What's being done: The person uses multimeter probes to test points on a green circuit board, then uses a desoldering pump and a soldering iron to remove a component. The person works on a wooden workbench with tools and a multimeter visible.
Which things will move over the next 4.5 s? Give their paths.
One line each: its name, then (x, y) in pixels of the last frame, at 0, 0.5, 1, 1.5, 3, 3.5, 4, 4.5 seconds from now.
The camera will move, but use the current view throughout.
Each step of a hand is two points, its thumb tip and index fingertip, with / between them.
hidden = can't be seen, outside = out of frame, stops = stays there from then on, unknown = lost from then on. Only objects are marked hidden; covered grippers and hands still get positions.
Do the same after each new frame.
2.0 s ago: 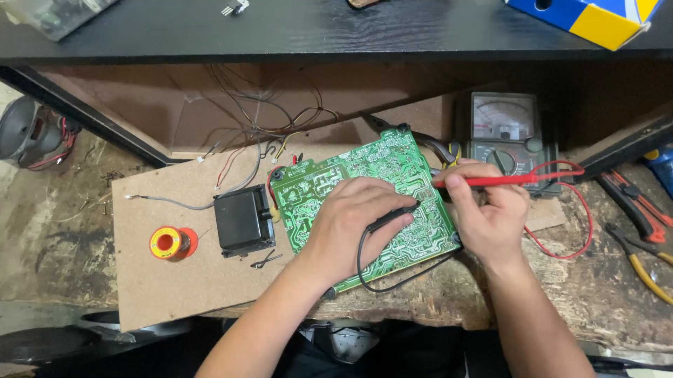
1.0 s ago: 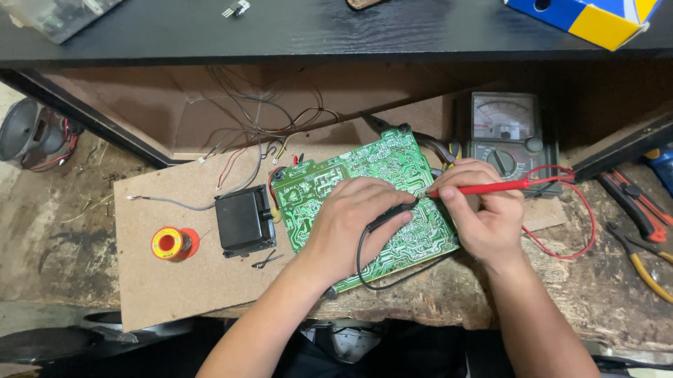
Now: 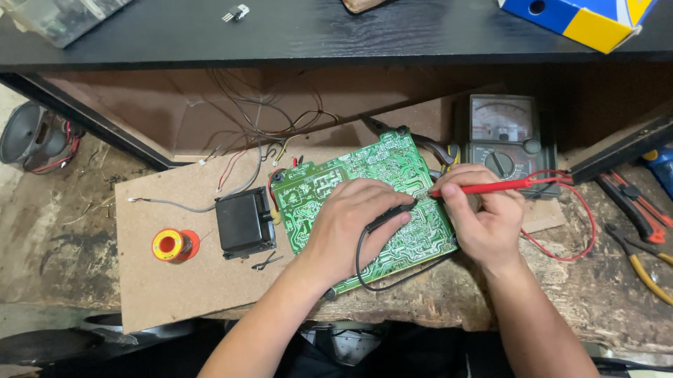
red multimeter probe: (481, 188) (487, 188) (487, 187) (486, 187) (475, 211) (464, 221) stops
black multimeter probe: (389, 215) (390, 214) (391, 214) (390, 214) (354, 232) (371, 266) (379, 266) (378, 263)
left hand: (410, 215)/(411, 202) (409, 215)/(412, 202) (409, 214)/(410, 202) (410, 215)/(411, 203) (373, 234)/(376, 215) (388, 266)/(387, 247) stops
right hand: (439, 181)/(439, 190) (447, 181)/(445, 193) (448, 182)/(447, 191) (451, 180)/(449, 191) (438, 206)/(435, 200) (428, 221)/(424, 225) stops

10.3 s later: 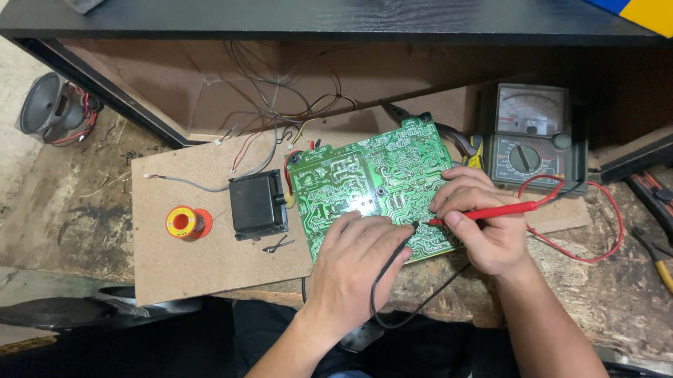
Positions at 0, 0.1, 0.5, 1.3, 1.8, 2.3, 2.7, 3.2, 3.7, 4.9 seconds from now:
black multimeter probe: (396, 252) (397, 252) (392, 250) (391, 258) (392, 260) (393, 259) (388, 258) (380, 253) stops
left hand: (409, 251)/(409, 233) (409, 251)/(409, 233) (407, 249)/(405, 230) (407, 256)/(405, 242) (409, 256)/(406, 244) (410, 258)/(407, 243) (406, 258)/(403, 243) (394, 250)/(394, 239) (396, 249)/(395, 240) (392, 248)/(394, 235)
right hand: (447, 212)/(440, 222) (447, 212)/(440, 222) (446, 209)/(441, 218) (443, 213)/(436, 221) (442, 213)/(436, 220) (442, 213)/(435, 223) (442, 214)/(435, 221) (433, 224)/(430, 228) stops

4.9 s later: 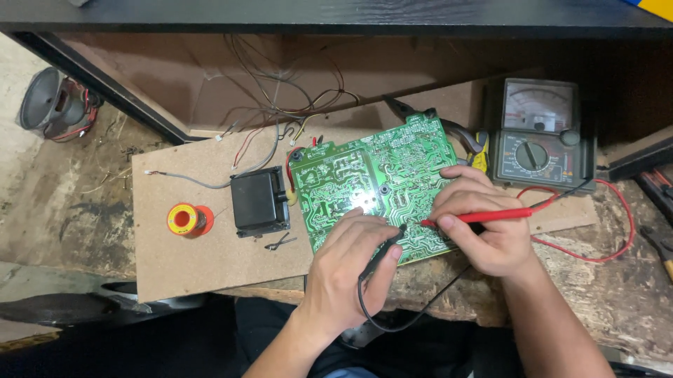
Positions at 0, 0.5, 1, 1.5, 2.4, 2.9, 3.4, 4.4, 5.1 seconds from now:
red multimeter probe: (477, 217) (471, 218) (470, 219) (474, 220) (469, 218) (461, 213) (464, 211) stops
black multimeter probe: (382, 252) (381, 252) (382, 249) (383, 250) (384, 231) (384, 228) (383, 226) (381, 232) (375, 237)
left hand: (395, 248)/(397, 234) (394, 247)/(396, 235) (397, 245)/(397, 231) (395, 246)/(398, 233) (396, 231)/(395, 208) (395, 231)/(394, 208) (395, 228)/(393, 204) (392, 232)/(393, 213) (388, 234)/(388, 218)
right hand: (438, 219)/(434, 224) (432, 220)/(425, 219) (430, 222)/(426, 219) (432, 223)/(427, 224) (428, 216)/(424, 213) (422, 211)/(417, 202) (427, 206)/(422, 200) (432, 208)/(426, 205) (430, 211)/(424, 208)

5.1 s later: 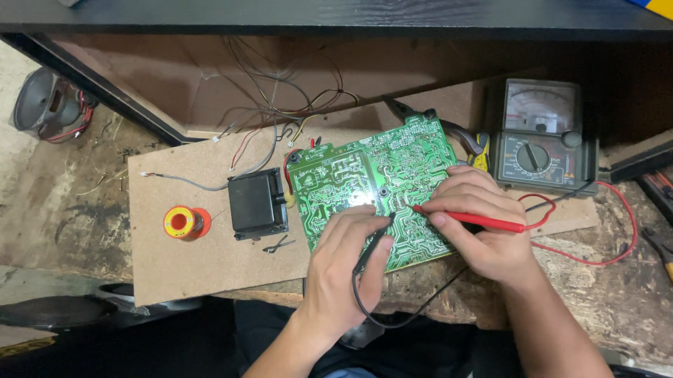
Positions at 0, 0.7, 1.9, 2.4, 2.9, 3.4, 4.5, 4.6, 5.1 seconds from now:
left hand: (386, 240)/(387, 223) (387, 238)/(387, 224) (383, 234)/(386, 216) (382, 233)/(386, 215) (383, 235)/(383, 219) (384, 235)/(385, 219) (387, 245)/(392, 235) stops
right hand: (429, 215)/(423, 212) (428, 219)/(416, 213) (424, 217)/(415, 205) (426, 219)/(415, 210) (431, 214)/(421, 214) (431, 218)/(422, 217) (444, 214)/(431, 217) (447, 215)/(433, 224) (440, 221)/(428, 229)

